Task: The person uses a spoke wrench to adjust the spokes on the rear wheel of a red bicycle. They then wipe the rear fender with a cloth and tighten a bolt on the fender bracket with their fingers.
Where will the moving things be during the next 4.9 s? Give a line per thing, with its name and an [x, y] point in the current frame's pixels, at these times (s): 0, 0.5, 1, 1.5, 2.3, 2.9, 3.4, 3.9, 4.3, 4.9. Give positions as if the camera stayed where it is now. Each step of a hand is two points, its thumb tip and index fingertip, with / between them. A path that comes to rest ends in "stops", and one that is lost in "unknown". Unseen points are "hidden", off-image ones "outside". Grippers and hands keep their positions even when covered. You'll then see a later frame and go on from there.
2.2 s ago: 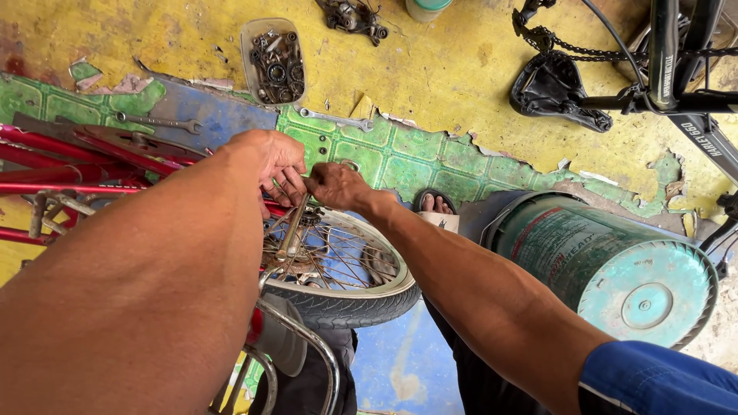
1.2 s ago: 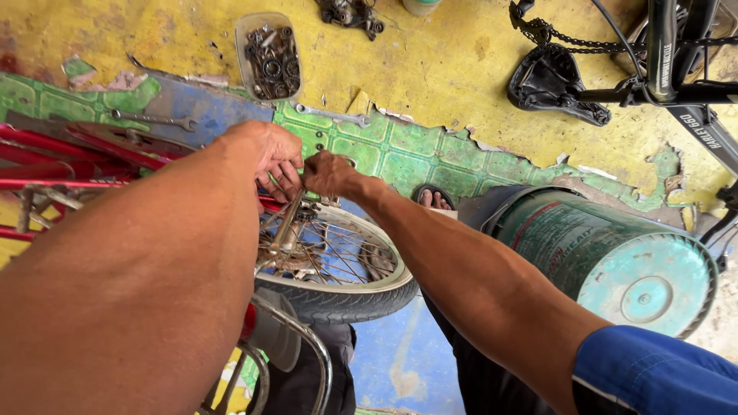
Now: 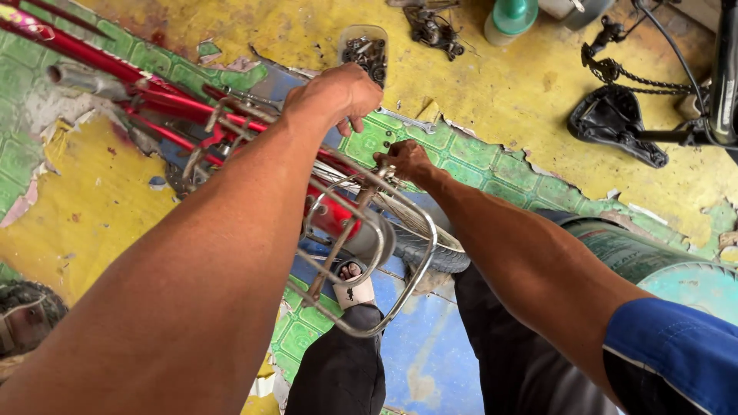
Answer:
left hand: [371, 102]/[364, 118] [342, 93]/[340, 109] [155, 208]/[127, 181] unknown
right hand: [364, 142]/[376, 164] [371, 95]/[384, 119] [216, 129]/[281, 134] unknown

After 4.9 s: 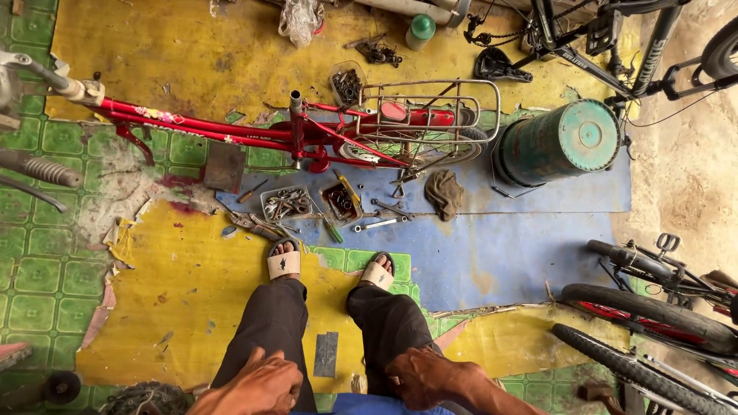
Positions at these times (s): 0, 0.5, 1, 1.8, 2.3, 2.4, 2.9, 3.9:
left hand: [294, 390]/[290, 384] [319, 322]/[316, 315] [333, 188]/[326, 175] [338, 166]/[335, 166] [334, 175]/[333, 173] [333, 175]/[332, 172] [331, 178]/[332, 174] [336, 158]/[325, 150]
right hand: [409, 391]/[401, 388] [394, 321]/[390, 324] [356, 195]/[355, 189] [337, 193]/[338, 189] [348, 193]/[344, 194] [347, 192]/[342, 193] [344, 200]/[344, 199] [340, 196]/[340, 198]

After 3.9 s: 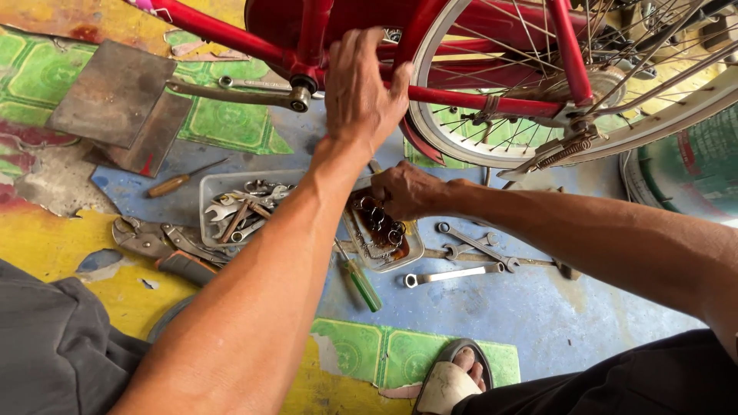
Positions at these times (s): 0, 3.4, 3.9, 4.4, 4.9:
dirty olive-brown cloth: [567, 270] [567, 270] [555, 227] [565, 277] [493, 297]
right hand: [385, 195]/[383, 201] [430, 219]/[434, 224] [562, 238]/[561, 240] [577, 259]/[571, 258] [506, 273]/[504, 274]

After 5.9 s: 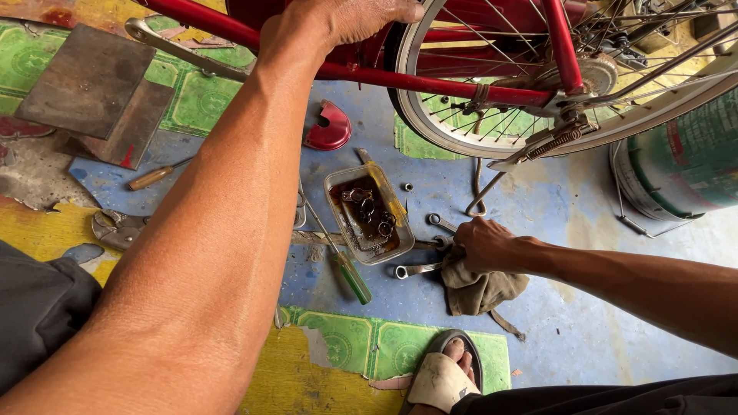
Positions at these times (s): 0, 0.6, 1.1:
left hand: [413, 19]/[396, 14] [417, 19]/outside [427, 12]/outside
right hand: [478, 260]/[465, 248] [465, 255]/[453, 244] [476, 271]/[477, 269]

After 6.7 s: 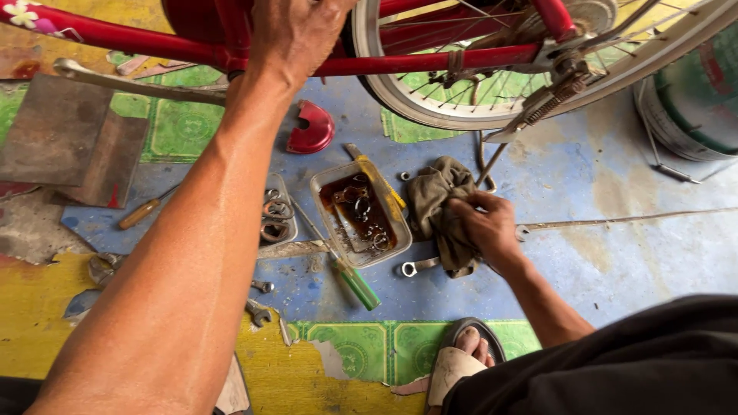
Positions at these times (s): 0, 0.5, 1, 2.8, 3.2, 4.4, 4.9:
dirty olive-brown cloth: [443, 212] [442, 213] [452, 214] [439, 220] [442, 218] [446, 225] [449, 226]
right hand: [454, 204]/[456, 207] [445, 190]/[445, 185] [493, 197]/[494, 193] [448, 217]/[452, 198] [456, 205]/[452, 190] [443, 196]/[433, 183] [455, 195]/[448, 181]

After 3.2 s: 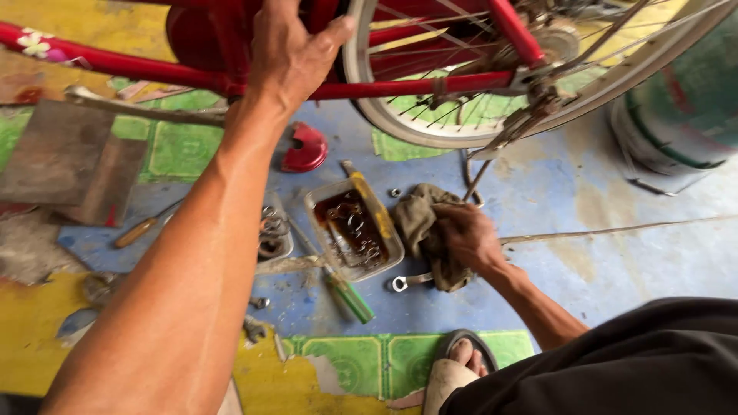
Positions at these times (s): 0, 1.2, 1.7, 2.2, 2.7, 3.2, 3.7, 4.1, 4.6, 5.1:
small metal bolt: hidden hidden [443, 206] [446, 201] [421, 105] [406, 59] [387, 1] outside outside outside
right hand: [445, 220]/[441, 205] [432, 211]/[423, 199] [443, 210]/[437, 197] [445, 204]/[442, 197] [434, 116]/[428, 107] outside outside outside outside outside

